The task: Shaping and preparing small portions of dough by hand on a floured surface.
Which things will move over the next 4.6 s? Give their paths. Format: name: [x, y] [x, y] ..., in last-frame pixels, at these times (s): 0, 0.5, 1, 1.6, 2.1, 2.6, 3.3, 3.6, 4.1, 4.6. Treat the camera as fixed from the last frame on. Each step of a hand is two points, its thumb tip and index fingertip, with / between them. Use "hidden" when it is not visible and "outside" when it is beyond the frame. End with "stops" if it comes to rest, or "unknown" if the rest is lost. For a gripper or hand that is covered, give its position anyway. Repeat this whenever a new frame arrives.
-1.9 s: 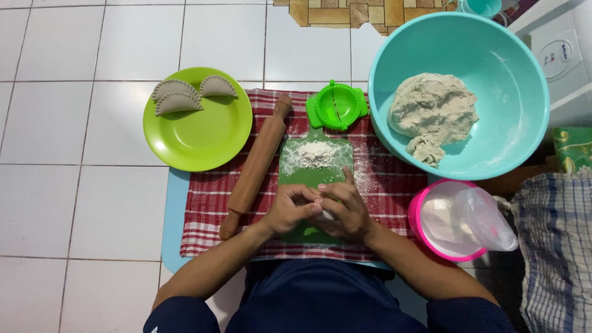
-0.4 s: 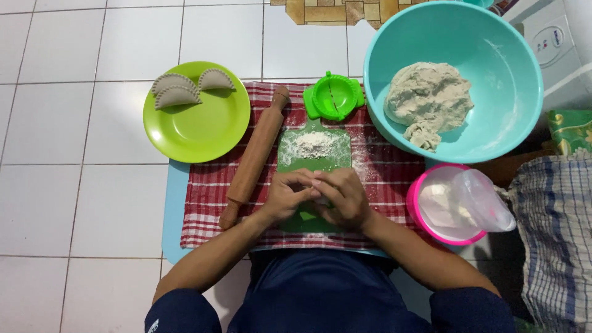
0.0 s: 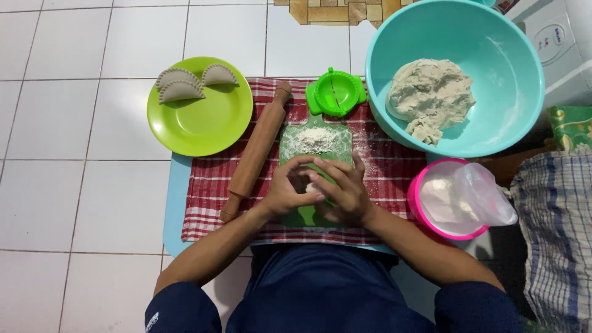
small piece of dough: [314, 191] [321, 199] [322, 201] [319, 190] [321, 192] [319, 197] [316, 194] [315, 190] [318, 196] [318, 187]
left hand: [323, 197]/[318, 153] [325, 206]/[325, 168] [328, 215]/[326, 171] [325, 197]/[323, 163] [324, 200]/[324, 169] [320, 194]/[323, 166] [326, 206]/[328, 171] [328, 196]/[326, 168] [321, 187]/[323, 183] [317, 183]/[319, 176]
right hand: [308, 192]/[309, 176] [314, 199]/[312, 184] [313, 200]/[312, 188] [314, 193]/[314, 182] [310, 201]/[311, 178] [314, 201]/[313, 184] [319, 196]/[315, 187] [316, 192]/[320, 175] [309, 192]/[314, 182] [308, 195]/[319, 173]

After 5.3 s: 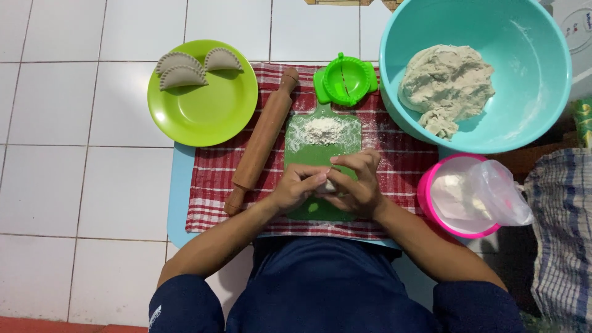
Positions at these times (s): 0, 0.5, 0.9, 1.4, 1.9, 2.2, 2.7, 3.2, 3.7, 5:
left hand: [324, 173]/[335, 168] [324, 170]/[328, 170] [336, 187]/[334, 163] [335, 186]/[335, 160] [335, 192]/[332, 153] [336, 198]/[334, 155] [339, 202]/[340, 159] [333, 191]/[332, 179] [337, 194]/[336, 181] [307, 166]/[326, 157]
right hand: [316, 190]/[324, 174] [315, 191]/[322, 166] [320, 184]/[324, 169] [324, 181]/[327, 167] [323, 189]/[326, 172] [328, 193]/[322, 177] [327, 193]/[324, 176] [321, 183]/[319, 173] [323, 180]/[317, 176] [307, 203]/[310, 184]

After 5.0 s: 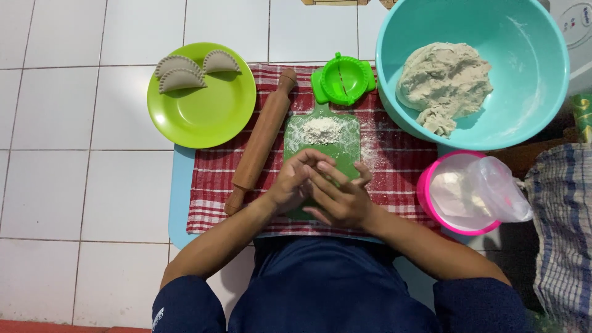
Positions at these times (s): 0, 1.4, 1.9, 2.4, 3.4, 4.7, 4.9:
small piece of dough: hidden [313, 181] [327, 176] [323, 181] hidden [361, 169] [336, 158]
left hand: [305, 167]/[323, 157] [293, 168]/[330, 153] [322, 171]/[330, 161] [327, 180]/[334, 177] [325, 187]/[328, 195] [344, 155]/[340, 148] [342, 165]/[340, 149]
right hand: [305, 204]/[308, 184] [315, 192]/[313, 177] [317, 198]/[332, 155] [319, 188]/[320, 166] [323, 194]/[323, 169] [330, 176]/[355, 148] [326, 178]/[344, 150]

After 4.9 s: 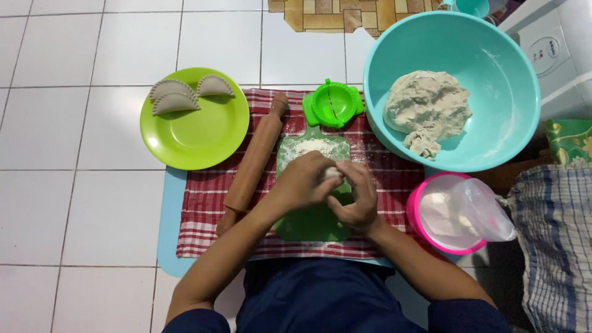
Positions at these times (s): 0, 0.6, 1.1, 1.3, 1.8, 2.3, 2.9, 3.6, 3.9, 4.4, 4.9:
small piece of dough: [332, 175] [328, 181] [331, 181] [333, 182] [332, 180] [331, 188] [328, 181] [335, 183] [332, 187] [333, 180] [331, 190]
left hand: [337, 183]/[336, 167] [330, 186]/[331, 170] [329, 186]/[329, 172] [329, 188]/[333, 175] [326, 183]/[329, 171] [327, 185]/[330, 178] [325, 180]/[325, 176] [330, 185]/[332, 176] [326, 181]/[329, 181] [323, 178]/[327, 169] [325, 185]/[332, 182]
right hand: [322, 195]/[340, 167] [331, 184]/[332, 173] [327, 181]/[329, 179] [328, 183]/[332, 182] [331, 184]/[331, 177] [330, 191]/[333, 192] [327, 187]/[333, 187] [330, 183]/[334, 189] [332, 186]/[333, 194] [330, 186]/[334, 185] [326, 192]/[338, 204]

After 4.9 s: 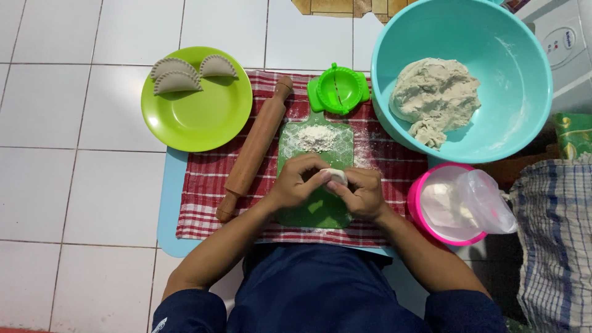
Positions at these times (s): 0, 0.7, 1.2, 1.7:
left hand: [328, 171]/[334, 170] [330, 172]/[332, 169] [330, 179]/[333, 179] [327, 175]/[324, 180]
right hand: [329, 179]/[340, 192] [329, 182]/[335, 181] [327, 202]/[341, 202] [328, 196]/[335, 191]

